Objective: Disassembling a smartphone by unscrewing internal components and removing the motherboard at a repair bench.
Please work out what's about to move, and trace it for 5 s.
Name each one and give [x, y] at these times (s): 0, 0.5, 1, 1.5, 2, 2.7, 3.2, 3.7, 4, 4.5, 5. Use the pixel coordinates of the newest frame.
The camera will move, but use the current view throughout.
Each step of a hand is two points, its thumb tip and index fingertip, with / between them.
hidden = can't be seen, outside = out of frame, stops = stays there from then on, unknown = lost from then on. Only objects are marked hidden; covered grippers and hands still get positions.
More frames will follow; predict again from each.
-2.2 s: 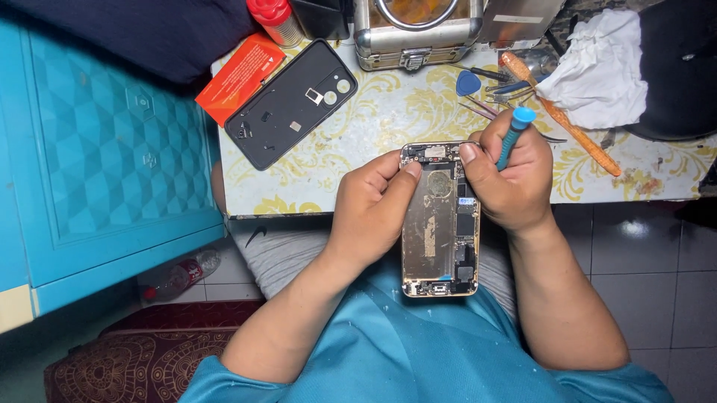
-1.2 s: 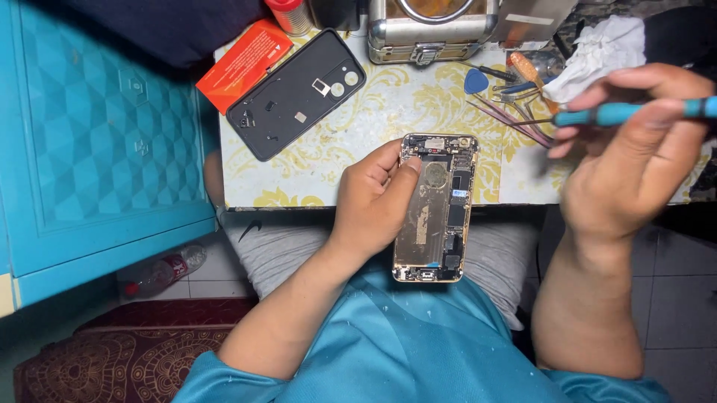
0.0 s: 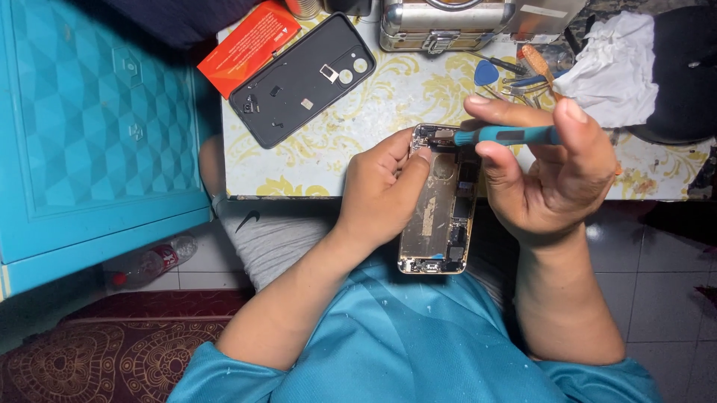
opened smartphone chassis: [439, 199] [439, 201] [436, 201] [437, 201] [440, 198] [440, 197] [441, 198] [443, 195] [427, 168] [423, 156] [416, 163]
teal precision screwdriver: [504, 137] [462, 136] [477, 128] [485, 130] [501, 116] [506, 117] [475, 142] [615, 104] [516, 111] [486, 163] [482, 170]
left hand: [424, 151]/[412, 178] [420, 152]/[421, 174] [421, 150]/[414, 178] [425, 150]/[406, 183] [430, 148]/[412, 181] [428, 150]/[422, 176] [429, 150]/[409, 180] [426, 144]/[390, 175] [421, 133]/[408, 142] [425, 123]/[413, 98] [413, 123]/[403, 101]
right hand: [487, 149]/[563, 113] [452, 152]/[485, 114] [486, 139]/[505, 106] [483, 144]/[525, 105] [498, 130]/[573, 68] [505, 131]/[574, 76] [468, 154]/[511, 132] [550, 119]/[636, 75] [523, 124]/[509, 81] [456, 151]/[458, 115] [449, 156]/[448, 119]

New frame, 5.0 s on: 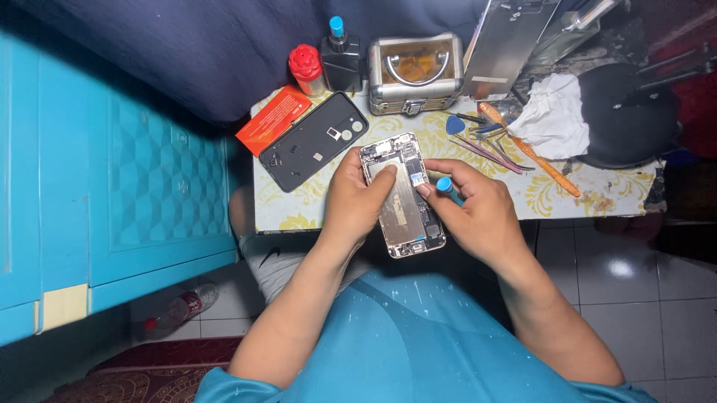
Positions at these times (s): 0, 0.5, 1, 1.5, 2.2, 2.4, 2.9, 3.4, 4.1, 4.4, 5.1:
teal precision screwdriver: [454, 197] [462, 181] [463, 175] [487, 154] stops
left hand: [397, 165]/[389, 150] [387, 162]/[378, 142] [366, 179]/[347, 164] [358, 191]/[340, 178] [409, 221]/[400, 183] [409, 221]/[400, 183] [410, 221]/[400, 184] [409, 219]/[400, 184] [409, 220]/[402, 183] [409, 221]/[398, 168] [428, 222]/[424, 170]
right hand: [426, 188]/[423, 161] [438, 187]/[446, 150] [431, 215]/[431, 177] [417, 220]/[431, 158] [419, 222]/[423, 176] [417, 222]/[425, 175] [418, 223]/[424, 176] [421, 226]/[425, 177] [422, 231]/[429, 173] [430, 229]/[441, 169] [445, 216]/[462, 190]

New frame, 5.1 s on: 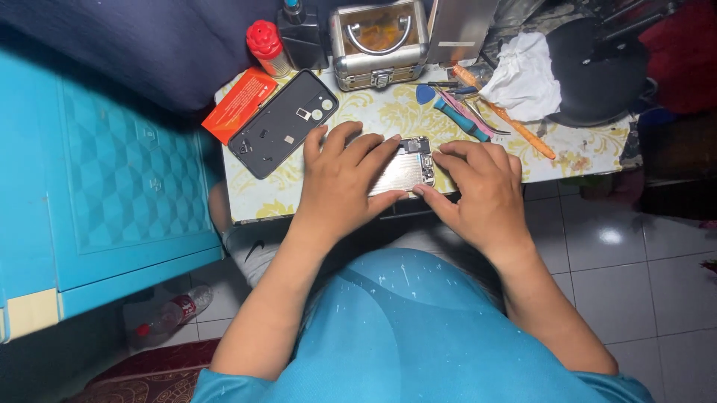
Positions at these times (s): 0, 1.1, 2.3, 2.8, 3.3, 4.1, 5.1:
opened smartphone chassis: [383, 170] [386, 169] [368, 165] [363, 163] [367, 156] [354, 159] [354, 159]
teal precision screwdriver: [468, 125] [468, 125] [468, 125] [468, 125] [468, 125] [460, 106] [390, 202]
left hand: [404, 194]/[396, 142] [400, 139]/[406, 137] [392, 129]/[395, 122] [398, 129]/[397, 113] [372, 186]/[355, 132] [275, 160]/[274, 168] [323, 169]/[343, 159]
right hand: [421, 187]/[436, 159] [422, 150]/[418, 137] [416, 164]/[406, 147] [416, 158]/[407, 146] [415, 146]/[412, 132] [449, 107]/[462, 96] [394, 211]/[382, 202]

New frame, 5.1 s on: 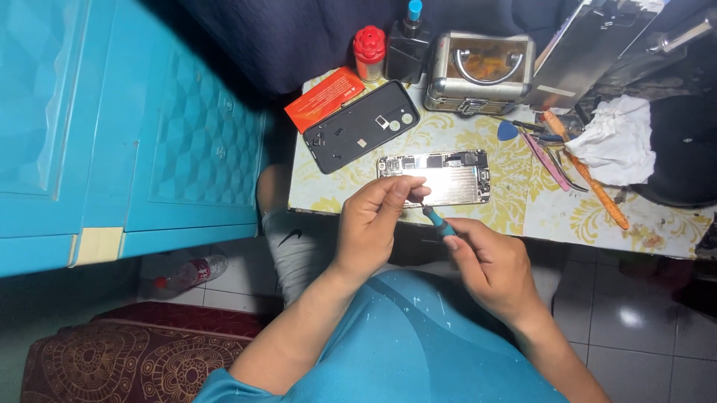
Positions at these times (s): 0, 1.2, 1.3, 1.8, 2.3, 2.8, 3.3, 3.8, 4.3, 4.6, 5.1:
teal precision screwdriver: [445, 228] [543, 195] [527, 178] [520, 164] [519, 169] [521, 173] [528, 177] stops
small black camera module with flex cable: [317, 140] [317, 140] [317, 140] [317, 140] [315, 143] [347, 141] [407, 186] [428, 175] [417, 189] [418, 188] [423, 188]
left hand: [404, 184]/[424, 179] [323, 130]/[322, 127] [324, 123]/[322, 116] [313, 133]/[297, 138] [324, 151]/[309, 131] [347, 147]/[350, 142] [405, 183]/[418, 188] [412, 182]/[406, 175] [409, 192]/[417, 184] [411, 190]/[419, 178] [416, 194]/[427, 185]
right hand: [454, 241]/[442, 228] [528, 193]/[527, 182] [510, 177]/[518, 171] [518, 168]/[519, 145] [514, 169]/[524, 150] [504, 169]/[508, 155] [419, 183]/[415, 177] [439, 174]/[442, 165] [431, 194]/[431, 194] [434, 194]/[434, 193] [615, 204]/[614, 194]

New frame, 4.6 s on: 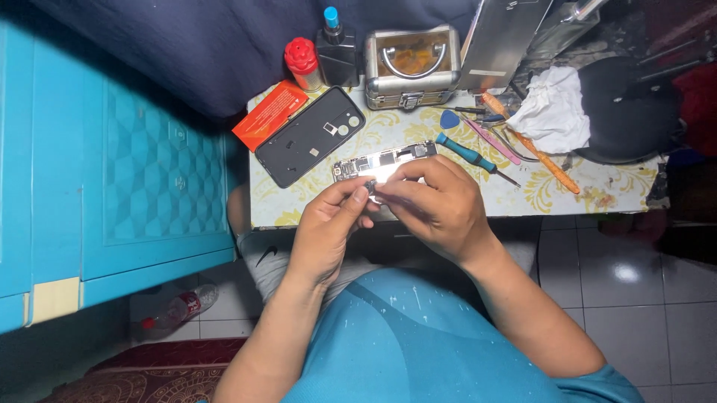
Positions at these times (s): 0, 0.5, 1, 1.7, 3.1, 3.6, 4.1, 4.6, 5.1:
orange toothbrush: [531, 146] [533, 146] [521, 157] [400, 146] [405, 186] [410, 184] [408, 184] [404, 190] [394, 188]
small black camera module with flex cable: [371, 187] [377, 187] [367, 186] [388, 198] [358, 173] [359, 173] [357, 172] [355, 173] [324, 174]
left hand: [364, 191]/[372, 177] [368, 194]/[381, 183] [359, 196]/[364, 183] [378, 201]/[385, 191] [348, 174]/[354, 172] [348, 173]/[355, 170] [348, 176]/[354, 172] [347, 171]/[353, 169] [315, 177]/[320, 176]
right hand: [380, 192]/[381, 191] [563, 171]/[560, 162] [553, 188]/[542, 186] [397, 195]/[396, 192] [436, 194]/[432, 218] [446, 192]/[439, 217] [444, 193]/[438, 218] [437, 199]/[433, 222] [429, 206]/[425, 188]

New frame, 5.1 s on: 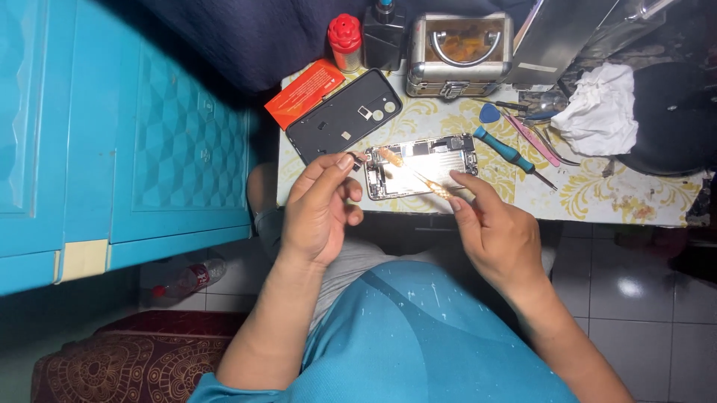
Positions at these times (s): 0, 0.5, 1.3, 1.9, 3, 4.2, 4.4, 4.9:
orange toothbrush: [426, 180] [408, 187] [405, 177] [537, 140] [550, 157] stops
white cleaning cloth: [598, 110] [598, 110] [598, 110] [598, 110] [416, 193] [418, 159] stops
small black camera module with flex cable: [357, 160] hidden hidden [372, 181] [389, 157] [396, 147] stops
left hand: [349, 162]/[353, 161] [369, 222]/[374, 216] [366, 220]/[373, 218] [365, 190]/[368, 188] [381, 159]/[383, 159] [389, 149]/[387, 157] [396, 150]/[394, 158] [393, 152]/[393, 157]
right hand: [462, 202]/[458, 183] [448, 210]/[434, 195] [444, 194]/[429, 182] [571, 165]/[575, 157] [424, 178]/[438, 163] [429, 159]/[422, 159] [424, 162]/[415, 165] [426, 162]/[417, 164]

